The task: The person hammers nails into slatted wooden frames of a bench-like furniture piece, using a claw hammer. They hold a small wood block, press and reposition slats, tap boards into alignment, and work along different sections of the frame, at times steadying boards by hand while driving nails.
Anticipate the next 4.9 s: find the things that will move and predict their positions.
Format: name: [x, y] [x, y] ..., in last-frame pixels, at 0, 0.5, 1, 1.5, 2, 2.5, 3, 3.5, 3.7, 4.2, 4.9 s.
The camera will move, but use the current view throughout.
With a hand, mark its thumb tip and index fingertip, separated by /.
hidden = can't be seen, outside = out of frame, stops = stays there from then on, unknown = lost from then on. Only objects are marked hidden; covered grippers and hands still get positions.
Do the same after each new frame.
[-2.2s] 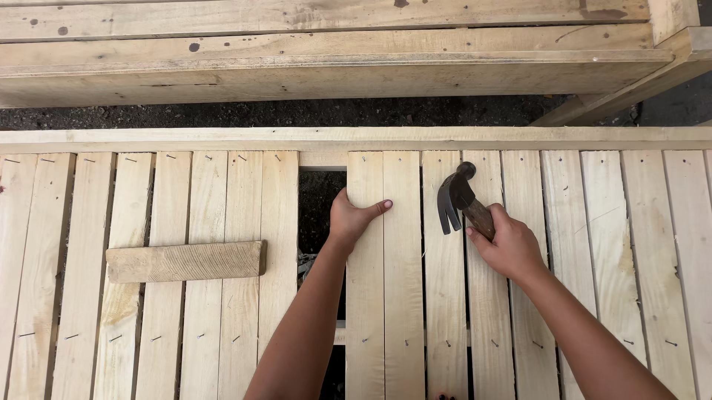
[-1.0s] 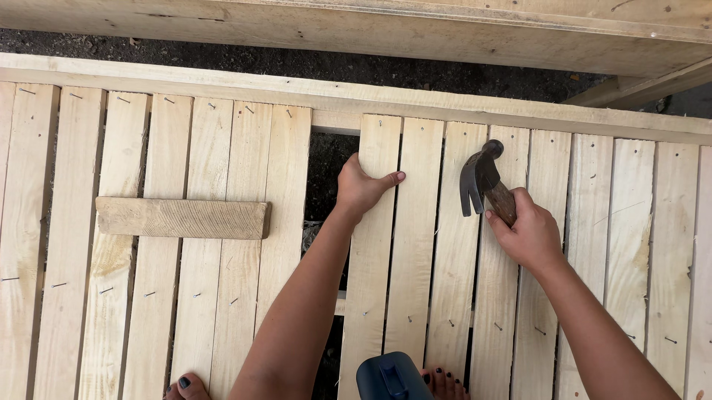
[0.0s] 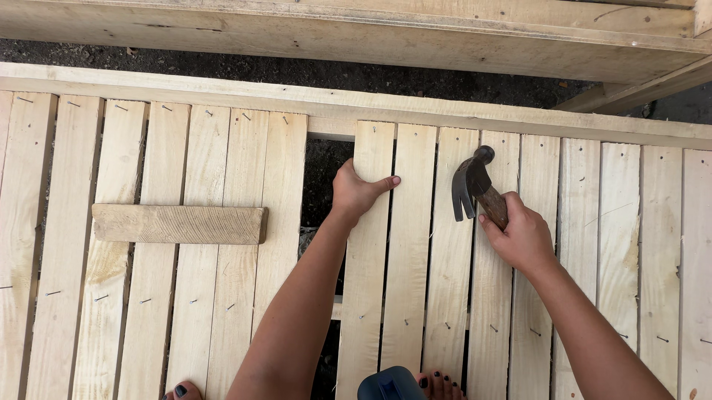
claw hammer with wooden handle: [491, 202] [489, 211] [431, 146] [420, 150] [419, 152] [419, 146] [434, 155] [511, 181] [518, 184] [412, 190] [275, 208]
small wood block: [179, 224] [179, 224] [179, 224] [179, 224] [179, 224] [179, 224] [179, 224] [317, 210] [426, 214] [440, 218] [440, 218]
left hand: [400, 179]/[374, 167] [397, 178]/[372, 165] [402, 177]/[375, 164] [406, 179]/[378, 165] [406, 177]/[379, 164] [409, 178]/[379, 166] [291, 180]/[275, 172] [376, 231]/[362, 218] [470, 274]/[460, 252] [218, 149]/[227, 134] [170, 178]/[142, 152]
right hand: [483, 217]/[501, 210] [474, 219]/[485, 218] [425, 160]/[434, 138] [414, 161]/[426, 133] [416, 161]/[433, 151] [412, 157]/[435, 160] [426, 154]/[436, 169] [500, 181]/[498, 188] [507, 182]/[502, 188] [424, 200]/[440, 182] [289, 216]/[302, 211]

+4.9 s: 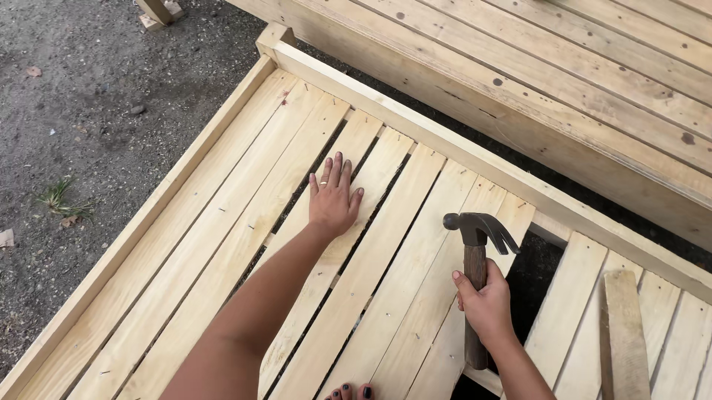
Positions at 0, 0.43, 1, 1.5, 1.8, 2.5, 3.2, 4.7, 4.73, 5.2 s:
claw hammer with wooden handle: [475, 267] [379, 189] [386, 193] [370, 190] [370, 190] [370, 190] [370, 190] [359, 114] [355, 98] [199, 39]
small wood block: [625, 344] [625, 344] [625, 344] [625, 344] [625, 344] [625, 344] [458, 12] [194, 143] [196, 140] [217, 125]
left hand: [360, 191]/[347, 162] [307, 165]/[276, 145] [328, 173]/[297, 153] [327, 177]/[297, 157] [325, 181]/[297, 163] [547, 197]/[559, 162] [357, 154]/[347, 136] [226, 154]/[189, 145] [228, 152]/[190, 141] [244, 144]/[198, 124]
right hand: [454, 272]/[464, 273] [389, 208]/[397, 185] [401, 211]/[402, 184] [322, 141]/[314, 116] [324, 150]/[320, 131] [626, 284]/[629, 286] [489, 42]/[492, 10] [360, 141]/[353, 132] [354, 127]/[342, 117] [225, 73]/[222, 50]

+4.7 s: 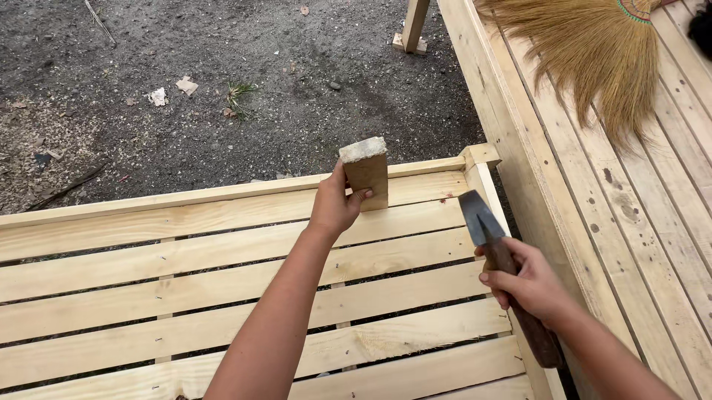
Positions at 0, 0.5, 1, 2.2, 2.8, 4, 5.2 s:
claw hammer with wooden handle: [504, 264] [458, 169] [522, 205] [375, 278] [373, 256] [564, 178] [492, 246]
small wood block: [366, 176] [390, 182] [376, 185] [375, 173] [378, 169] [431, 172] [420, 176]
left hand: [371, 191]/[356, 160] [386, 196]/[373, 158] [383, 202]/[369, 175] [380, 195]/[369, 173] [383, 197]/[364, 174] [418, 197]/[413, 175] [411, 201]/[406, 182]
right hand: [478, 276]/[476, 256] [443, 184]/[454, 163] [509, 208]/[518, 217] [372, 289]/[386, 282] [386, 258]/[391, 248] [556, 183]/[554, 195] [477, 238]/[494, 238]

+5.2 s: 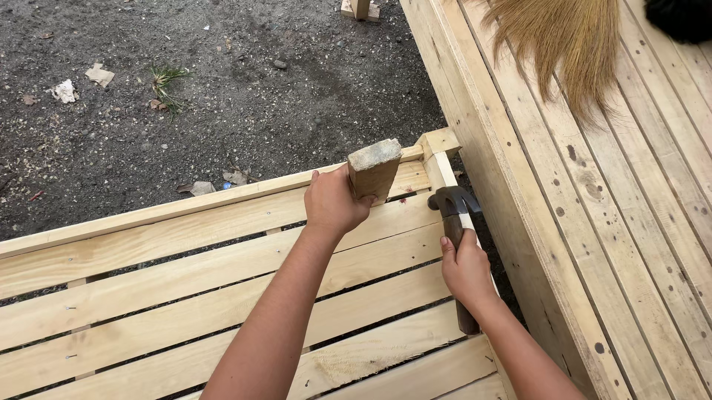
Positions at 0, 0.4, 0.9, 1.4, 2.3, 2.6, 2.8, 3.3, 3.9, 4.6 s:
claw hammer with wooden handle: [457, 239] [452, 243] [449, 237] [453, 238] [545, 233] [499, 242] [586, 229] [489, 283] [482, 276] [457, 280]
small wood block: [374, 173] [377, 172] [375, 173] [369, 174] [379, 200] [386, 206] [378, 204] [365, 213] [363, 212] [374, 209]
left hand: [369, 199]/[361, 177] [371, 199]/[365, 176] [372, 201]/[364, 175] [372, 199]/[361, 179] [379, 228]/[368, 214] [380, 236]/[372, 221] [378, 233]/[370, 219] [370, 240]/[356, 230] [370, 239]/[351, 237] [373, 239]/[362, 227]
right hand: [443, 230]/[460, 228] [442, 232]/[454, 236] [438, 232]/[451, 241] [442, 232]/[445, 242] [531, 255]/[513, 235] [483, 253]/[488, 255] [572, 241]/[555, 229] [477, 280]/[481, 289] [471, 280]/[483, 271] [447, 269]/[457, 270]

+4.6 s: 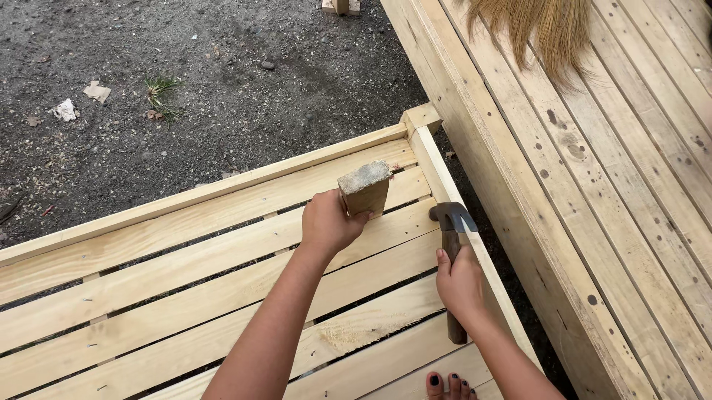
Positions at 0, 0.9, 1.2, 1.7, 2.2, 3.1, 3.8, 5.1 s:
claw hammer with wooden handle: [453, 251] [457, 239] [456, 236] [533, 276] [538, 276] [427, 349] [512, 388] [459, 349]
small wood block: [366, 190] [364, 192] [373, 175] [400, 196] [387, 240] [365, 256] [405, 382] [393, 371]
left hand: [368, 218]/[356, 208] [368, 218]/[354, 212] [378, 206]/[360, 195] [419, 218]/[408, 208] [398, 253]/[387, 245] [383, 251]/[372, 236] [427, 367]/[406, 354] [400, 279]/[414, 252]
right hand: [442, 241]/[452, 242] [444, 238]/[453, 246] [448, 234]/[450, 249] [506, 268]/[521, 289] [517, 282]/[526, 294] [418, 338]/[415, 353] [500, 374]/[492, 386] [446, 343]/[445, 348]

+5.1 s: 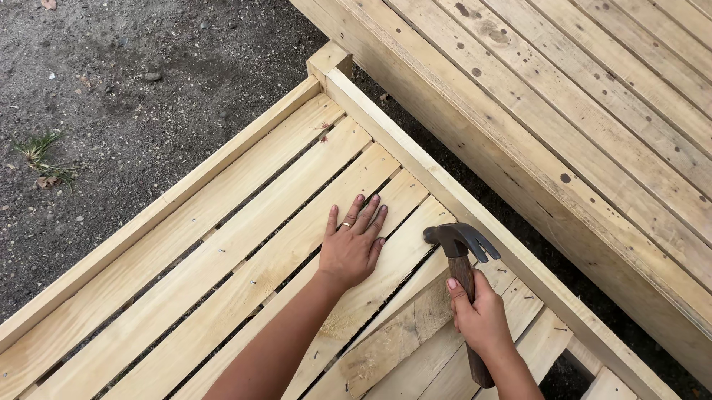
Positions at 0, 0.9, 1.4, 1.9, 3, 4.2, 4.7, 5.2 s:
claw hammer with wooden handle: [463, 280] [455, 225] [466, 211] [468, 209] [454, 208] [499, 274] [488, 260] [486, 235]
left hand: [381, 239]/[383, 207] [384, 237]/[388, 207] [385, 239]/[389, 208] [386, 237]/[388, 205] [376, 228]/[374, 195] [380, 288]/[379, 242] [378, 293]/[380, 246] [379, 294]/[383, 250]
right hand: [448, 281]/[450, 285] [441, 227]/[450, 225] [450, 220]/[456, 219] [443, 211]/[454, 201] [432, 210]/[445, 218] [483, 270]/[486, 284] [473, 256]/[480, 267] [471, 243]/[484, 247]

